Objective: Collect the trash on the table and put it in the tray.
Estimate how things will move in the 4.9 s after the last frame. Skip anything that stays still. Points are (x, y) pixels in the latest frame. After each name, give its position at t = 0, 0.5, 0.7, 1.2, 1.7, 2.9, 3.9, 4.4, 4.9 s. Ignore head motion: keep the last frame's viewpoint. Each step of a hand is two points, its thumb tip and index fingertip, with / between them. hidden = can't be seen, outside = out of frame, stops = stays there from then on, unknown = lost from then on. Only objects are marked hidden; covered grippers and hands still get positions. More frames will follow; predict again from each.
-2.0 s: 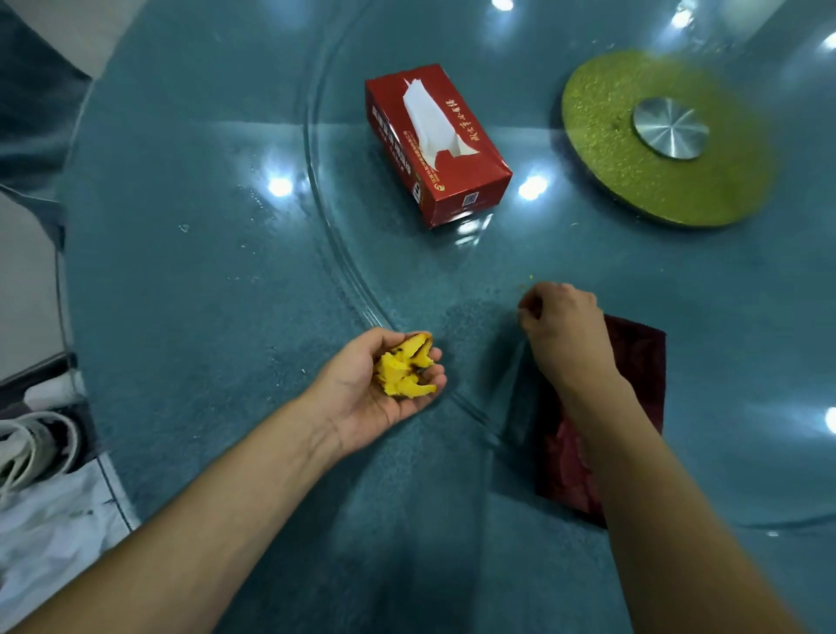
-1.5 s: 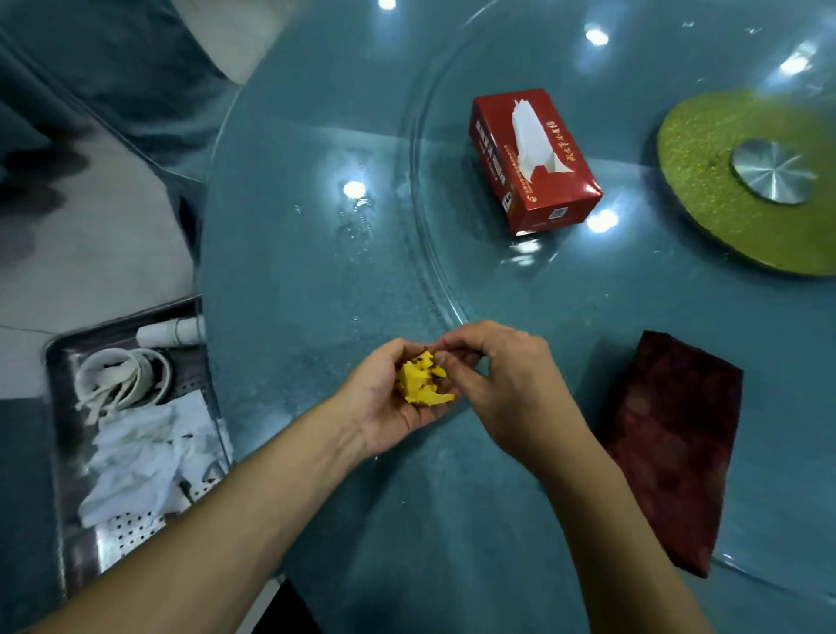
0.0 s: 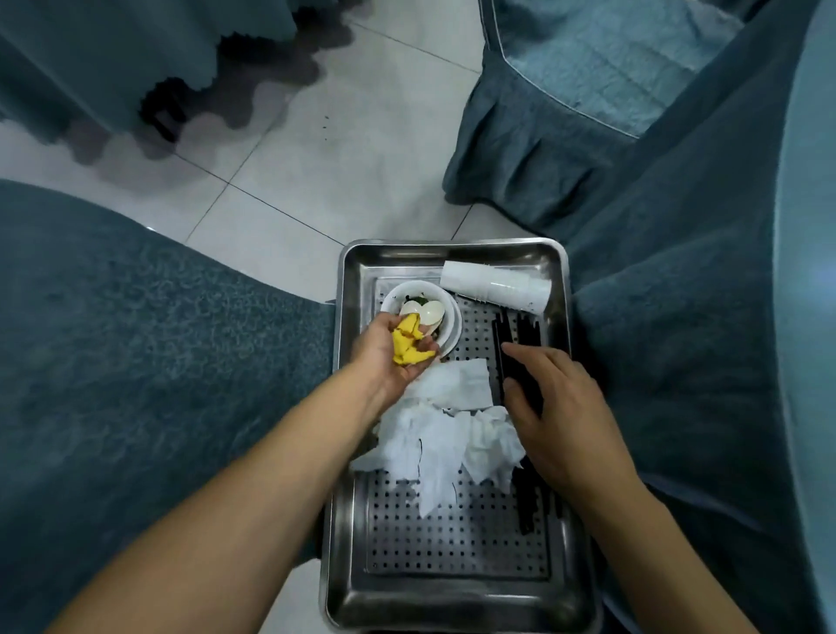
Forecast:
yellow peel scraps: (410, 340) (421, 314) stops
left hand: (403, 326)/(420, 324) (396, 294)/(413, 299) (404, 303)/(423, 308) (791, 393)/outside unknown
right hand: (511, 383)/(507, 345) (503, 374)/(504, 334) (518, 376)/(519, 335) outside unknown

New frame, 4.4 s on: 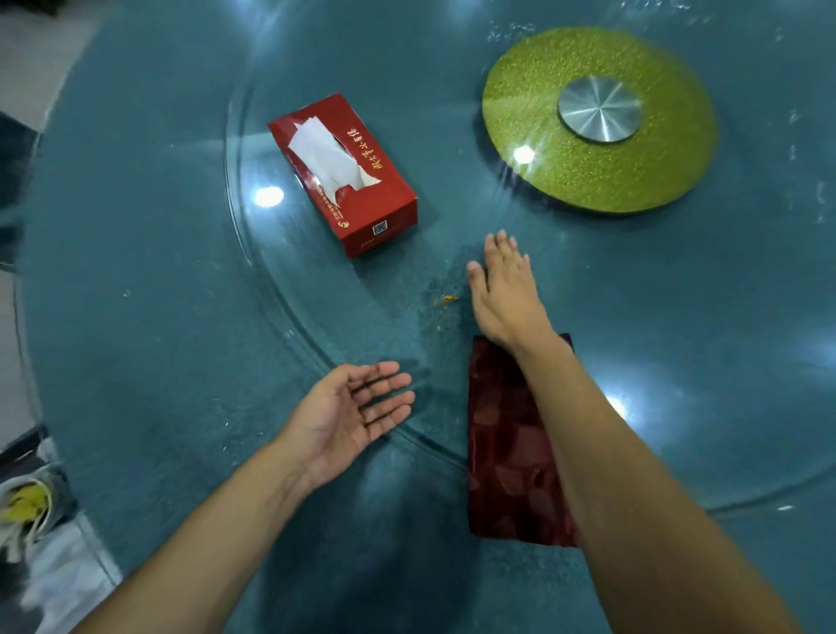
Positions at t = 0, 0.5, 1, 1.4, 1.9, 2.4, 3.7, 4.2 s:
small yellow food crumbs: (448, 299) hidden hidden hidden hidden (368, 405) (167, 533) outside
dark red cloth: (520, 442) (520, 442) (520, 442) (536, 437) (555, 455) stops
left hand: (371, 373)/(399, 369) (357, 390)/(389, 390) (340, 389)/(381, 410) (329, 385)/(378, 405) (339, 396)/(384, 408) (344, 399)/(384, 412) (115, 544)/(160, 531) outside
right hand: (474, 266)/(494, 238) (437, 304)/(451, 291) (446, 323)/(449, 284) (404, 369)/(397, 321) (329, 464)/(332, 413) (421, 363)/(438, 316) (184, 536)/(181, 493) (14, 584)/outside

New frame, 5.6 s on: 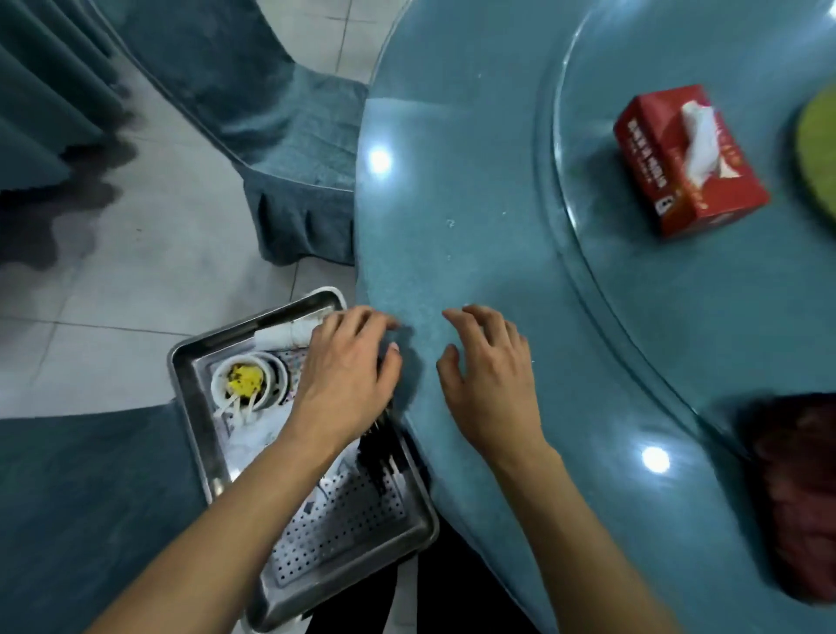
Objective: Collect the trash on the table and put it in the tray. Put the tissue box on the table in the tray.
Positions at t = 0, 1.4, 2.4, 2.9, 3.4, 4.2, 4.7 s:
red tissue box: (691, 159) (717, 169) (435, 343) (287, 523) (316, 543) (282, 530) (279, 625)
left hand: (391, 341)/(393, 328) (647, 134)/(651, 96) (329, 404)/(347, 366) (225, 574)/(223, 569) (275, 595)/(277, 592) (251, 570)/(254, 543) (265, 579)/(270, 532)
right hand: (454, 353)/(452, 317) (720, 233)/(736, 213) (509, 367)/(512, 340) (353, 521)/(364, 489) (357, 534)/(360, 520) (322, 527)/(325, 490) (340, 552)/(344, 497)

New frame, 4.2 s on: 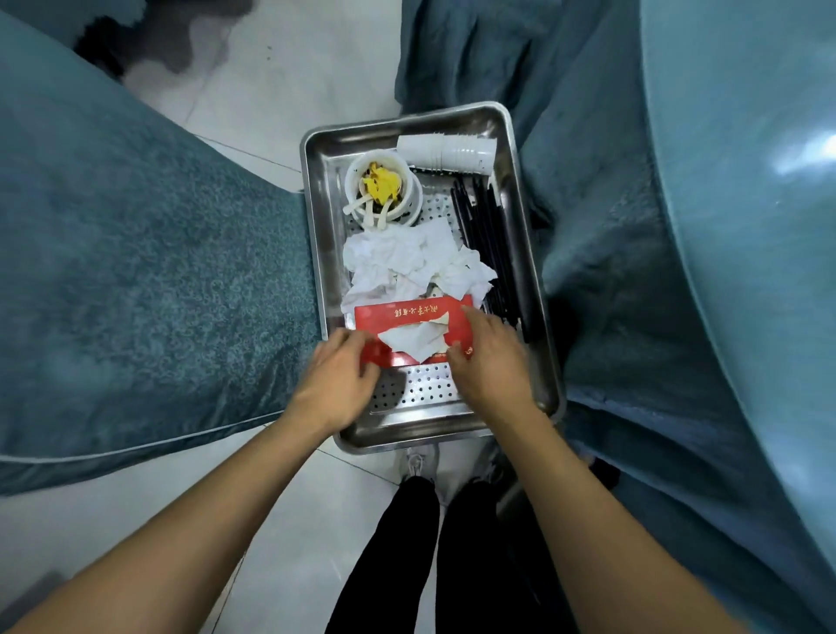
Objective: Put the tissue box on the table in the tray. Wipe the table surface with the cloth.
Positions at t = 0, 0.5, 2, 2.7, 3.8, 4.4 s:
red tissue box: (414, 331) (477, 367) hidden hidden hidden hidden
left hand: (370, 363)/(374, 341) (485, 288)/(488, 243) outside outside outside outside
right hand: (457, 344)/(466, 308) (595, 293)/(610, 224) outside outside outside outside

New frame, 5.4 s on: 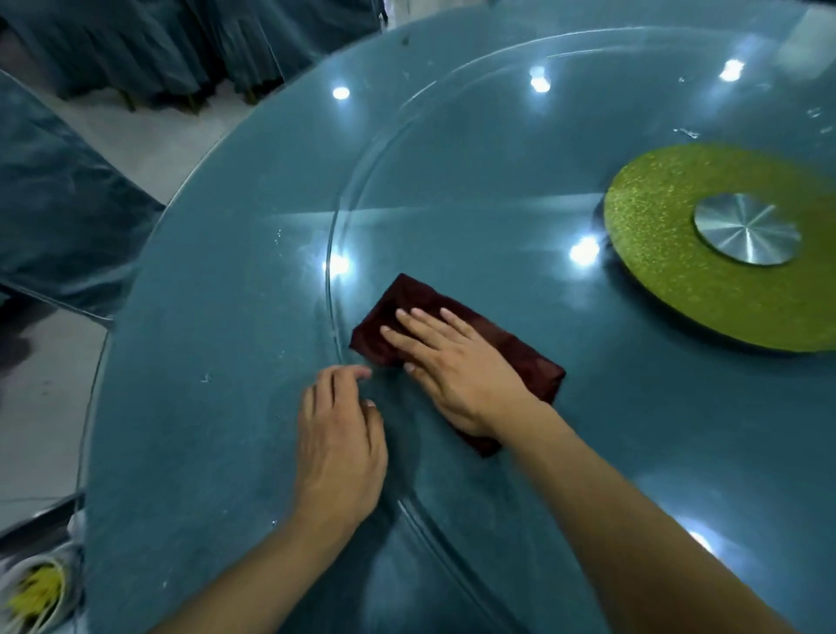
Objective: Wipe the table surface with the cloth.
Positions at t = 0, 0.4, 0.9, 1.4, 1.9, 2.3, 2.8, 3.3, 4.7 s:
dark red cloth: (457, 362) (797, 389) (518, 441) (769, 428) (455, 473) (691, 407) (507, 504) (716, 384) (586, 530)
glass turntable with gold center: (746, 229) (752, 231) (763, 233) (762, 232) (764, 236) (760, 235) (763, 236) (778, 239) (795, 244)
left hand: (362, 405)/(368, 383) (447, 418)/(443, 377) (398, 374)/(413, 340) (375, 360)/(392, 329) (336, 371)/(358, 338) (464, 452)/(467, 403) (417, 371)/(431, 341) (515, 453)/(517, 396) (485, 481)/(491, 430)
right hand: (413, 360)/(394, 325) (746, 346)/(768, 317) (477, 425)/(473, 373) (718, 381)/(743, 346) (404, 460)/(400, 407) (644, 375)/(659, 335) (459, 496)/(461, 436) (669, 360)/(684, 322) (529, 511)/(541, 451)

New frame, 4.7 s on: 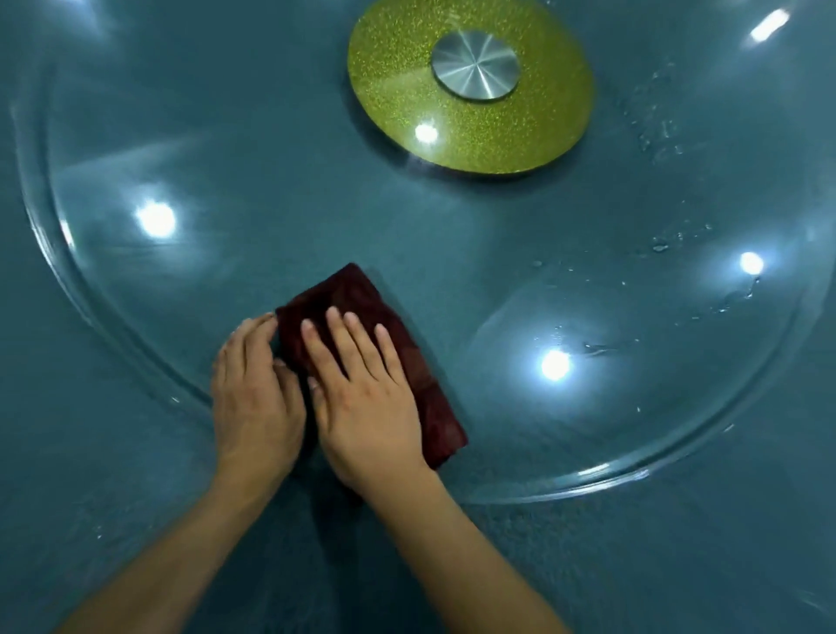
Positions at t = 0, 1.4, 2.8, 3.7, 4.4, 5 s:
dark red cloth: (370, 373) (579, 351) (367, 447) (442, 363) (540, 185) (454, 181)
left hand: (273, 369)/(272, 323) (346, 367)/(349, 327) (279, 287)/(290, 250) (334, 274)/(344, 237) (372, 283)/(360, 238) (345, 274)/(330, 229)
right hand: (317, 377)/(316, 324) (538, 328)/(553, 285) (324, 472)/(304, 416) (396, 360)/(395, 307) (508, 166)/(514, 132) (416, 176)/(408, 141)

